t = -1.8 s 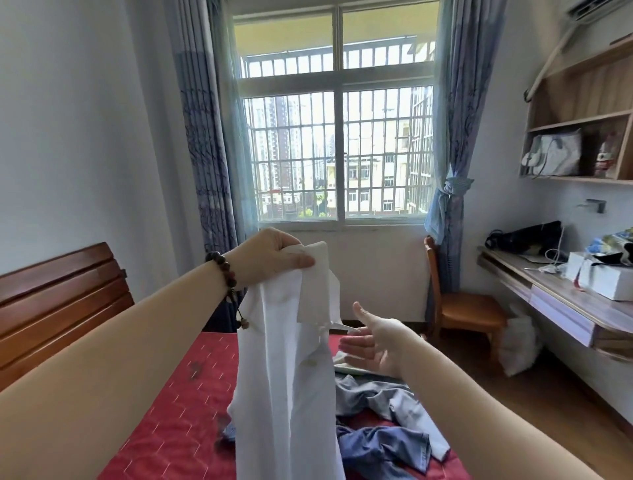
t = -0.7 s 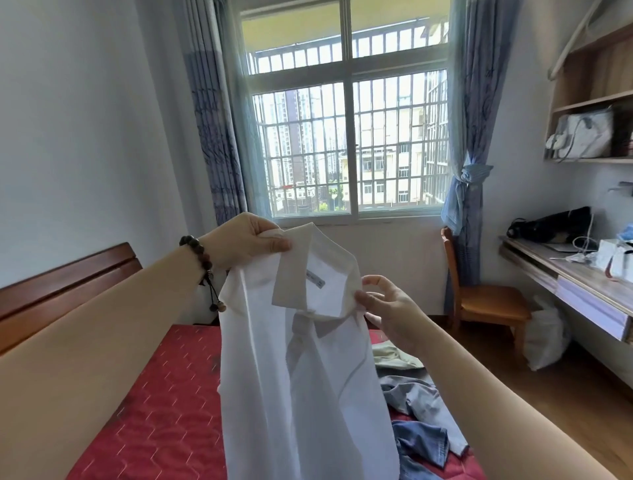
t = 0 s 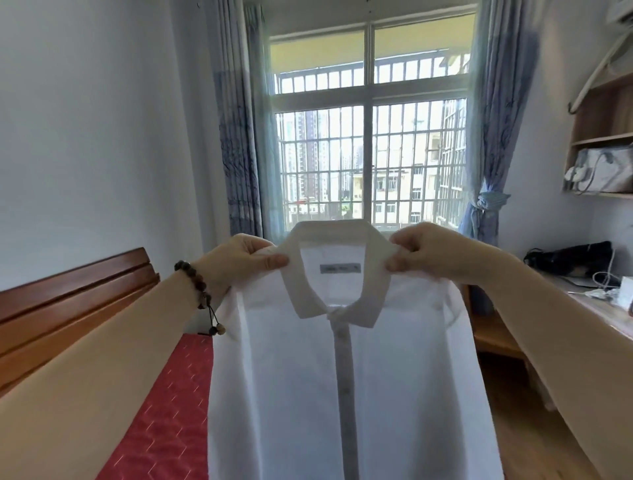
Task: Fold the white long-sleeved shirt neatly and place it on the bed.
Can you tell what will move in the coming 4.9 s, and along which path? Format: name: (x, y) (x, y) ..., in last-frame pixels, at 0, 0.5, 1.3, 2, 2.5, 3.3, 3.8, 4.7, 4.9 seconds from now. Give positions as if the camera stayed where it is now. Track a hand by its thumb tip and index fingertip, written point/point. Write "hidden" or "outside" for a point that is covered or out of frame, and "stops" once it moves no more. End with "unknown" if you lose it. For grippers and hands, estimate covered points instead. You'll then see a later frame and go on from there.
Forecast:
white long-sleeved shirt: (344, 376) (358, 390) (362, 402) (378, 413) (358, 407) (387, 385) (399, 419) outside outside
left hand: (292, 260)/(286, 270) (356, 239)/(340, 268) (379, 287)/(374, 291) (374, 336)/(360, 333) (340, 320)/(322, 328) (372, 471)/(364, 476) (285, 411)/(285, 414) outside outside
right hand: (379, 266)/(384, 269) (365, 238)/(374, 261) (375, 279)/(377, 262) (377, 254)/(381, 247) (400, 258)/(394, 252) (391, 237)/(388, 236) (505, 272)/(498, 273) outside outside

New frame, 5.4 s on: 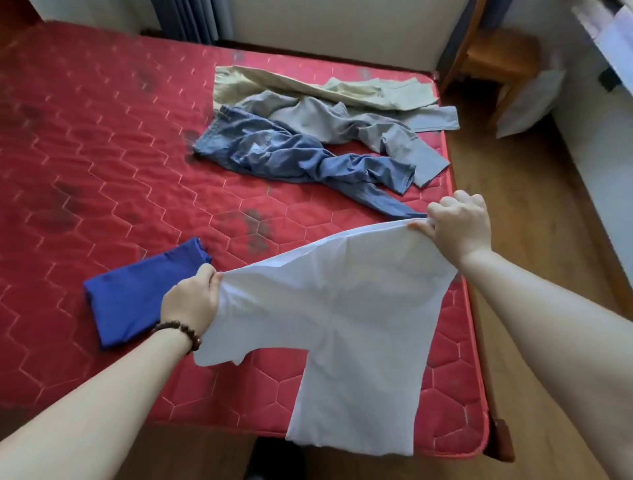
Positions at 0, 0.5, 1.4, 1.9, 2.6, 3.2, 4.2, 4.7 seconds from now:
white long-sleeved shirt: (361, 327) (344, 298) (341, 291) (343, 304) (343, 304) (337, 301) (340, 304) (342, 313)
left hand: (214, 272)/(208, 286) (254, 241)/(245, 238) (299, 222)/(293, 217) (342, 247)/(338, 229) (320, 305)/(312, 287) (304, 357)/(288, 359) (289, 409)/(280, 418) (306, 399)/(303, 409)
right hand: (419, 232)/(445, 231) (372, 206)/(383, 192) (349, 213)/(347, 207) (364, 231)/(369, 217) (366, 302)/(377, 288) (339, 364)/(343, 339) (324, 408)/(342, 379) (371, 460)/(370, 423)

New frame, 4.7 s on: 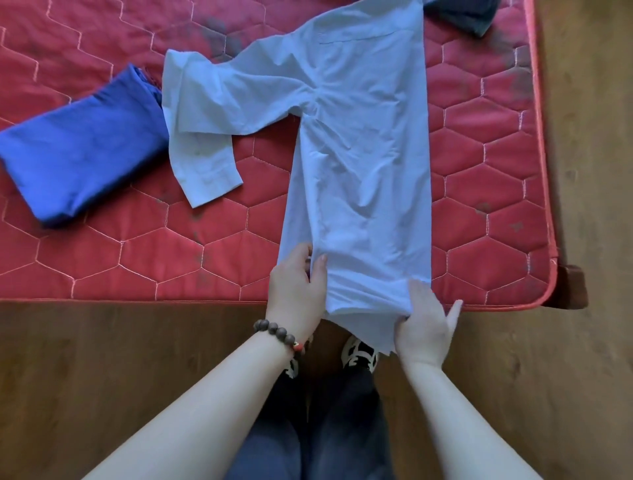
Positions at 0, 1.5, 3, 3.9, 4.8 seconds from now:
left hand: (322, 251)/(319, 265) (349, 241)/(343, 209) (348, 138)/(335, 108) (349, 135)/(337, 110) (317, 288)/(302, 242)
right hand: (410, 320)/(407, 282) (399, 255)/(419, 234) (380, 49)/(385, 25) (365, 130)/(366, 109) (383, 280)/(402, 247)

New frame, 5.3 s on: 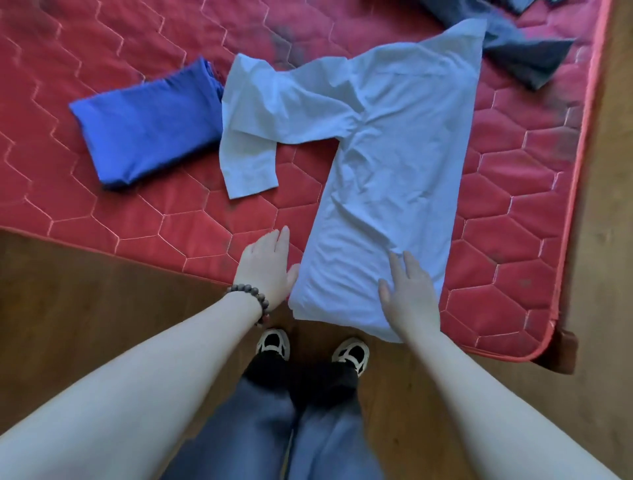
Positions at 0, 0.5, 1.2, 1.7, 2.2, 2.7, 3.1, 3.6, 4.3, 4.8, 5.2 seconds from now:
white long-sleeved shirt: (391, 178) (391, 178) (391, 156) (389, 162) (386, 133) (391, 144) (391, 144) (391, 144) (402, 150) (387, 143) (403, 155)
left hand: (299, 259)/(284, 222) (239, 171)/(220, 157) (213, 62)/(208, 73) (160, 28)/(150, 36) (142, 66)/(127, 88) (166, 106)/(167, 96) (196, 126)/(182, 106) (193, 105)/(181, 88) (239, 66)/(254, 58) (130, 76)/(147, 45) (181, 108)/(179, 99)
right hand: (384, 280)/(393, 256) (290, 180)/(286, 155) (255, 73)/(254, 71) outside (247, 113)/(250, 88) (202, 115)/(210, 94) (247, 116)/(250, 94) (276, 27)/outside (262, 63)/(257, 60) (249, 103)/(241, 84) (276, 103)/(269, 84)

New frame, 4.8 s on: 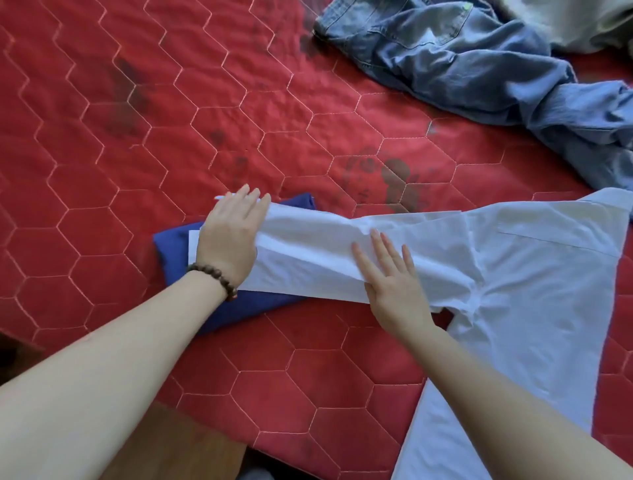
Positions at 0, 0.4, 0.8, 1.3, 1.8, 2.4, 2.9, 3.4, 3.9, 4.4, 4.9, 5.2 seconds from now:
white long-sleeved shirt: (519, 332) (518, 322) (492, 350) (522, 323) (522, 323) (522, 323) (522, 323) (516, 330) (485, 366) (492, 353) (511, 361) (511, 361)
left hand: (234, 232)/(258, 196) (279, 255)/(272, 234) (247, 236)/(227, 243) (315, 265)/(309, 237) (307, 263)/(293, 233) (241, 271)/(231, 244) (215, 276)/(229, 252) (237, 233)/(256, 209) (423, 263)/(413, 234) (502, 344)/(495, 294) (484, 336)/(499, 295) (458, 319)/(479, 284)
right hand: (365, 273)/(356, 244) (383, 252)/(376, 228) (389, 224)/(395, 224) (327, 262)/(331, 235) (444, 248)/(469, 225) (262, 267)/(269, 238) (248, 273)/(267, 237) (277, 236)/(265, 201) (528, 270)/(517, 212) outside (623, 356)/outside (554, 288)/(578, 253)

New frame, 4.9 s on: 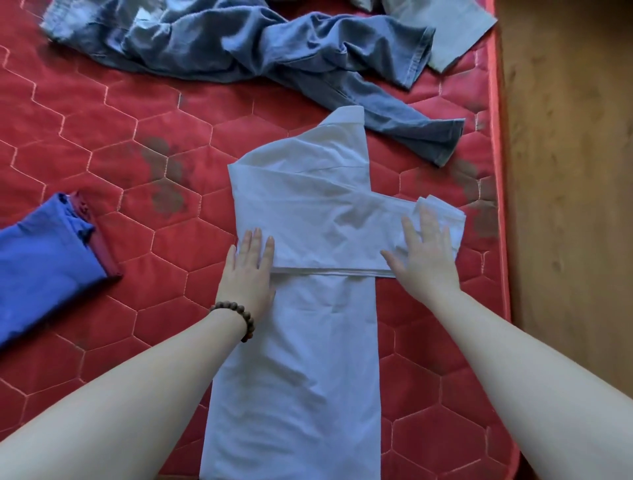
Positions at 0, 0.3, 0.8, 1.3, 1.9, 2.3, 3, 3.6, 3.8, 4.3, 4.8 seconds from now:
white long-sleeved shirt: (312, 292) (312, 292) (312, 289) (311, 286) (312, 278) (309, 279) (318, 288) (318, 288) (318, 288) (322, 302) (320, 304)
left hand: (268, 276)/(267, 233) (255, 269)/(261, 229) (251, 260)/(265, 224) (246, 261)/(263, 231) (244, 267)/(251, 232) (240, 272)/(244, 234) (256, 274)/(251, 243) (294, 252)/(278, 216) (319, 250)/(312, 214) (357, 272)/(344, 221) (348, 269)/(359, 248)
right hand: (384, 252)/(404, 219) (326, 212)/(337, 174) (364, 196)/(386, 206) (342, 207)/(355, 188) (247, 173)/(258, 172) (233, 172)/(244, 178) (256, 231)/(252, 207) (343, 245)/(347, 218) (397, 248)/(398, 224) (498, 262)/(506, 239) (379, 260)/(382, 233)

